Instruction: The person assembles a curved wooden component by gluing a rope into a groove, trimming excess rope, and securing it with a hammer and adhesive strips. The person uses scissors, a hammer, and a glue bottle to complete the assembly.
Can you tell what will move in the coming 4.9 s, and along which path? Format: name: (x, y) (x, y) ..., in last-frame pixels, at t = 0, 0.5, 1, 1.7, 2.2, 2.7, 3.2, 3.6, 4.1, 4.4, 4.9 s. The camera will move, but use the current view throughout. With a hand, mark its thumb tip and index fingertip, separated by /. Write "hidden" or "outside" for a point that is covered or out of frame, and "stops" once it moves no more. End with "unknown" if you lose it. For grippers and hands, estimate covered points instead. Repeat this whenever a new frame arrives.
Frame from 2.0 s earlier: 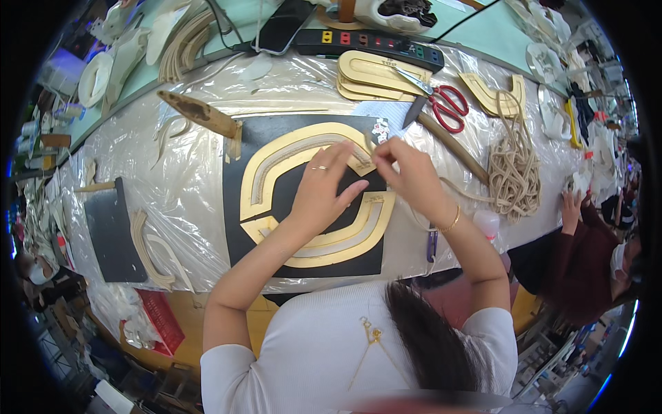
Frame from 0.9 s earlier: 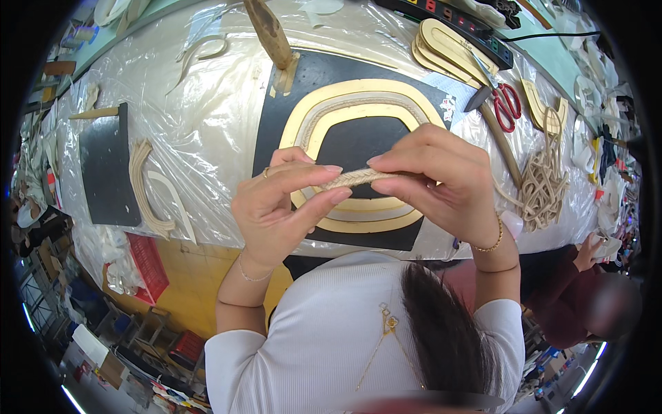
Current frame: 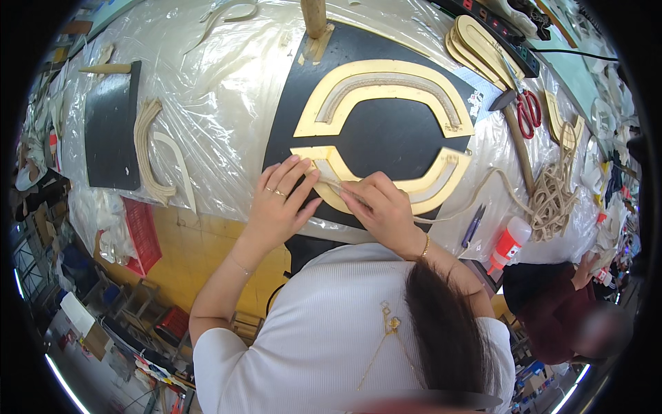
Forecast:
beige braided rope: (333, 184) (335, 185) (331, 181) (336, 187) (354, 194) (368, 193) (358, 187) (376, 189) (381, 185) (402, 182) (406, 182)
curved wooden template with groove: (391, 201) (391, 186) (392, 186) (388, 189) (383, 190) (377, 192) (370, 186) (369, 186) (367, 185) stops
left hand: (313, 198)/(315, 173) (328, 208)/(322, 173) (325, 206)/(319, 175) (324, 200)/(328, 170) (337, 214)/(347, 188) (341, 216)/(353, 191) (347, 215)/(348, 186) (349, 213)/(354, 186) (369, 216)/(375, 188) (370, 214)/(377, 186) (387, 214)/(395, 184)
right hand: (345, 197)/(345, 186) (344, 193)/(344, 186) (343, 194)/(343, 187) (352, 202)/(345, 186) (369, 208)/(360, 192) (378, 201)/(382, 196) (360, 197)/(362, 191) (387, 192)/(393, 189) (384, 191)/(387, 185) (407, 187)/(414, 179) (403, 180)/(411, 179)

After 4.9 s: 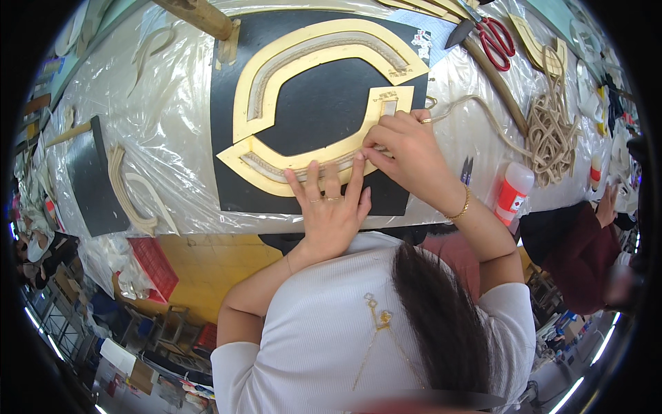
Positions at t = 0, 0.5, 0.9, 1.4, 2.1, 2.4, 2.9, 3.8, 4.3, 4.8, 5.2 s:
beige braided rope: (364, 153) (379, 141) (382, 135) (390, 119) (390, 107) (391, 107) (466, 116) stops
curved wooden template with groove: (331, 168) (328, 169) (327, 170) (326, 171) (324, 172) (323, 174) (316, 175) (322, 188) (317, 190) (322, 191) (323, 191)
red-handled scissors: (482, 26) (482, 26) (482, 26) (482, 26) (482, 26) (482, 26) (482, 26) (525, 132) (465, 163) (445, 153) (442, 156)
left hand: (363, 191)/(359, 158) (371, 187)/(364, 152) (384, 184)/(374, 145) unknown
right hand: (365, 152)/(373, 148) (383, 139)/(388, 135) (379, 138)/(382, 130) (389, 114)/(391, 112) (391, 107)/(390, 101) (386, 96)/(381, 84) (505, 109)/(507, 96) (506, 139)/(526, 107) (462, 192)/(482, 153) (446, 180)/(467, 139) (451, 164)/(467, 148)

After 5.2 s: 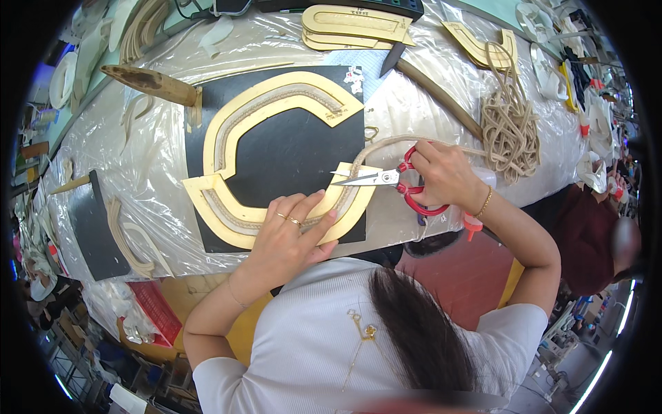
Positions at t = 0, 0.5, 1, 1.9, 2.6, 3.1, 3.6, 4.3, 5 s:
beige braided rope: (398, 139) (398, 139) (367, 134) (273, 187) (342, 146) (442, 96) (195, 149) stops
curved wooden template with groove: (266, 95) (266, 95) (266, 95) (266, 95) (266, 95) (266, 95) (261, 118) (265, 119) (258, 117)
red-handled scissors: (394, 178) (381, 174) (406, 142) (430, 65) stops
left hand: (327, 243)/(337, 213) (327, 240)/(335, 213) (322, 238)/(329, 210) (292, 203)/(270, 163) (267, 188)/(227, 150) (260, 183)/(231, 157) (262, 187)/(229, 166) (269, 184)/(224, 158) (255, 174)/(223, 155)
right hand: (406, 184)/(419, 165) (394, 185)/(405, 157) (411, 148)/(424, 130) (316, 175)/(326, 171) unknown

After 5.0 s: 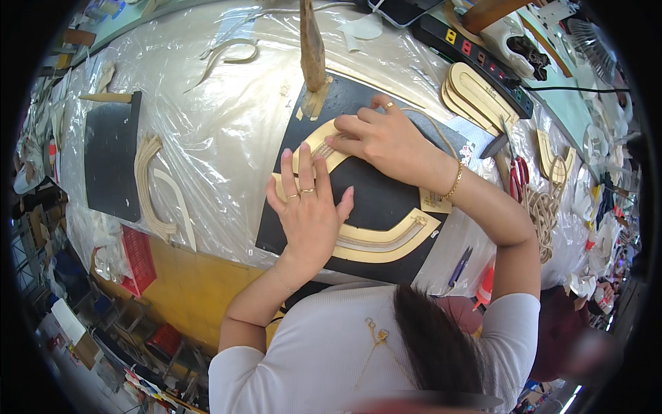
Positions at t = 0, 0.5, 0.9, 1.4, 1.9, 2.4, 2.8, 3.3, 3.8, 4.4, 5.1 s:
beige braided rope: (325, 149) (346, 134) (350, 134) (380, 135) (394, 141) (418, 150) (417, 151) (441, 147) (439, 151) (448, 163) (467, 198)
curved wooden template with groove: (372, 140) (373, 136) (370, 136) (379, 139) (381, 140) (386, 140) (388, 140) (392, 132) (393, 132) (394, 135) (374, 130)
red-handled scissors: (515, 164) (515, 164) (515, 164) (515, 164) (515, 164) (515, 164) (515, 164) (515, 164) (515, 164) (515, 164) (509, 149)
left hand: (339, 188)/(319, 157) (355, 172)/(340, 137) (353, 165)/(339, 130) (366, 162)/(358, 126) (371, 163)/(371, 128) (390, 165)/(401, 137) (389, 166)/(405, 140) (402, 154)/(420, 136) (399, 153)/(418, 135) (416, 168)/(431, 144) (426, 191)/(427, 151)
right hand: (353, 147)/(338, 141) (370, 140)/(351, 133) (374, 144)/(354, 133) (403, 149)/(387, 133) (403, 159)/(391, 145) (434, 168)/(422, 151) (431, 180)/(417, 155) (450, 167)/(438, 145) (445, 173)/(433, 149) (451, 182)/(444, 160) (503, 164)/(506, 153)

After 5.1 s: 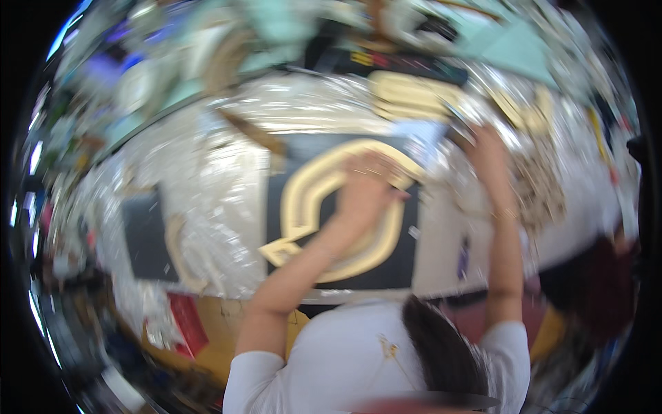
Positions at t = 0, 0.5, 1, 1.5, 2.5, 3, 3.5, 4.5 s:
beige braided rope: (429, 187) (450, 203) (450, 203) (450, 203) (450, 203) (450, 203) (450, 203) (345, 254)
curved wooden template with groove: (333, 164) (332, 163) (329, 164) (327, 165) (318, 165) (320, 165) (331, 160) (337, 151)
red-handled scissors: (463, 124) (489, 132) (510, 124) (461, 166) (432, 171) (438, 173) (459, 109) (458, 114)
left hand: (403, 198)/(390, 163) (406, 189)/(395, 159) (393, 193)/(386, 166) (387, 193)/(381, 163) (385, 191)/(383, 164) (386, 190)/(382, 162) (389, 193)/(401, 167) (333, 259)/(331, 239)
right hand: (471, 142)/(470, 130) (496, 143)/(497, 132) (503, 133)/(514, 111) (468, 178)/(471, 153) (444, 180)/(449, 157) (446, 177)/(454, 161) (465, 120)/(474, 110) (359, 260)/(357, 247)

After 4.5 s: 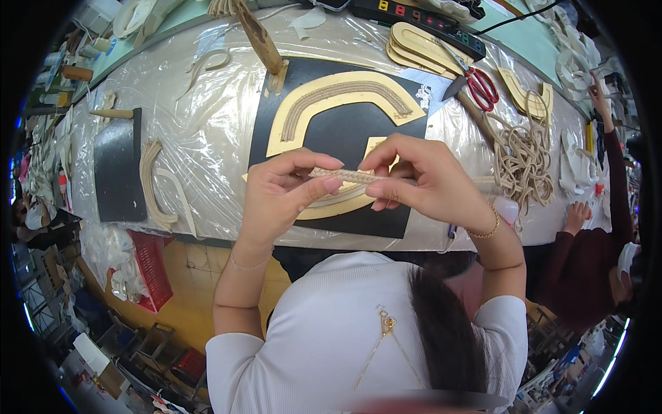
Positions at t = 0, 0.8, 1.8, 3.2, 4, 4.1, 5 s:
beige braided rope: (352, 176) (297, 204) (313, 201) (337, 195) (351, 191) (367, 188) (368, 179)
curved wooden template with groove: (333, 203) (341, 172) (340, 178) (343, 187) stops
left hand: (335, 183)/(335, 161) (301, 226)/(287, 207) (312, 225)/(299, 197) (336, 232)/(321, 199) (350, 225)/(339, 192) (351, 225)/(342, 193) (380, 222)/(362, 182)
right hand: (369, 183)/(366, 170) (309, 212)/(303, 200) (331, 215)/(319, 204) (359, 198)/(349, 192) (365, 196)/(361, 187) (379, 186)/(379, 180) (372, 175)/(378, 172)

